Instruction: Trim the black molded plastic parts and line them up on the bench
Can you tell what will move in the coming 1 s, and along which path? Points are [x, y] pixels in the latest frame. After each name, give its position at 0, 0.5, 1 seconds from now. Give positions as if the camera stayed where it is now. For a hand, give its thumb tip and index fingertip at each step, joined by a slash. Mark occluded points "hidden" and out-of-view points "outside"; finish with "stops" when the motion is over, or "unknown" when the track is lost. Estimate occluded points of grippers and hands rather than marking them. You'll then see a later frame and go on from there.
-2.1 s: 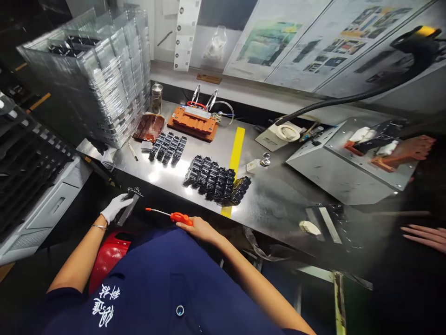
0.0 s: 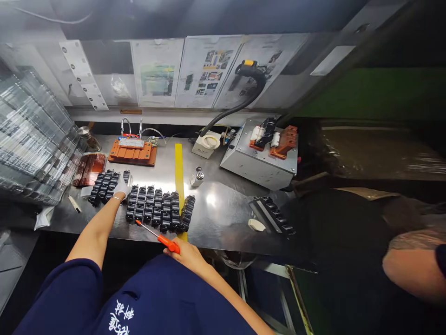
red-handled trimming tool: [164, 240] [163, 240] [108, 274]
black molded plastic part: [125, 183] [106, 246] [72, 281]
left hand: [130, 185]/[122, 179] [97, 246]/[102, 242] [58, 276]/[70, 276]
right hand: [165, 250]/[171, 250] [159, 250]/[167, 255] [106, 291]/[120, 292]

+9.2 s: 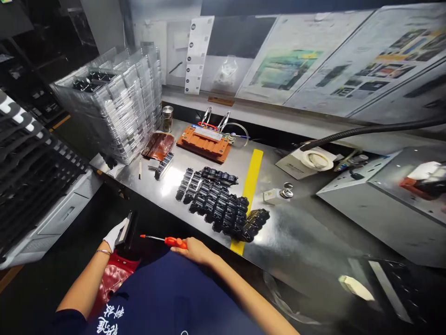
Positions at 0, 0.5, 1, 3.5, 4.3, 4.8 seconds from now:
red-handled trimming tool: [170, 241] [159, 241] [167, 241] [215, 239] [163, 231] [165, 236]
black molded plastic part: [152, 206] [124, 234] [132, 226] [178, 178] stops
black molded plastic part: [164, 165] [164, 165] [164, 165] [164, 175] [129, 228] [131, 227]
right hand: [171, 250]/[184, 258] [158, 249]/[169, 256] [165, 248]/[176, 259] [216, 247]/[222, 255] [161, 245]/[173, 252] [163, 243]/[176, 254]

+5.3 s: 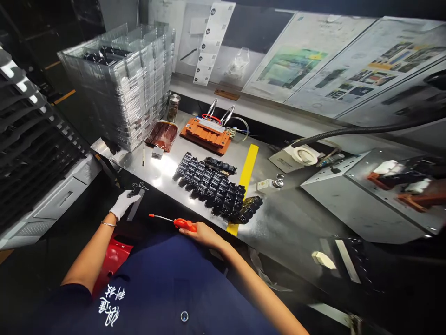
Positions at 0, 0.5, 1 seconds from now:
red-handled trimming tool: [180, 223] [168, 227] [178, 208]
black molded plastic part: [136, 200] [142, 200] [145, 203]
left hand: [140, 197]/[137, 195] [146, 192]/[141, 193] [150, 198]/[148, 196]
right hand: [178, 229]/[189, 237] [169, 233]/[178, 239] [179, 212]/[185, 220]

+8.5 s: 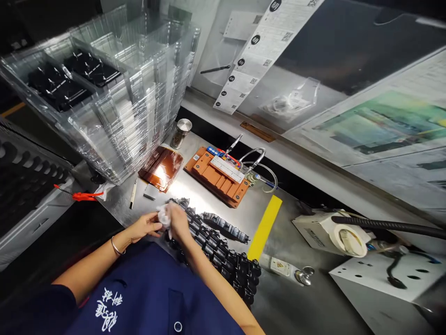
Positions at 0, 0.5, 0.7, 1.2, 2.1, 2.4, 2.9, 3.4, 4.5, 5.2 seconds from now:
amber film strip: hidden hidden hidden hidden hidden hidden [171, 167] [169, 166] [182, 173] [244, 206]
left hand: [157, 223]/[158, 214] [137, 188]/[138, 186] [141, 179]/[142, 183] [147, 179]/[147, 177] [155, 181]/[154, 177] [158, 179]/[156, 176] [158, 181]/[159, 177] [157, 182]/[158, 178] [170, 174]/[165, 179] [155, 173]/[154, 171]

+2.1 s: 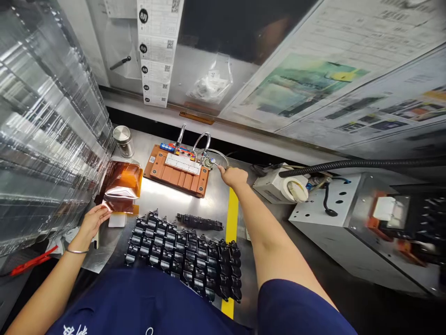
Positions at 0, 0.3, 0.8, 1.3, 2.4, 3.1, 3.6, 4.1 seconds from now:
amber film strip: hidden hidden [115, 191] [113, 192] [126, 198] [197, 209] [186, 177] [186, 165]
left hand: [107, 210]/[105, 207] [107, 210]/[105, 207] [105, 216]/[107, 208] [105, 217]/[108, 208] [112, 207]/[111, 210] [104, 203]/[101, 201] [174, 178]/[173, 175] [170, 161]/[167, 163]
right hand: [218, 167]/[225, 173] [208, 170]/[215, 170] [103, 210]/[100, 207] [101, 213]/[99, 214] [110, 219]/[113, 221] [191, 216]/[191, 218] [204, 175]/[202, 179] unknown

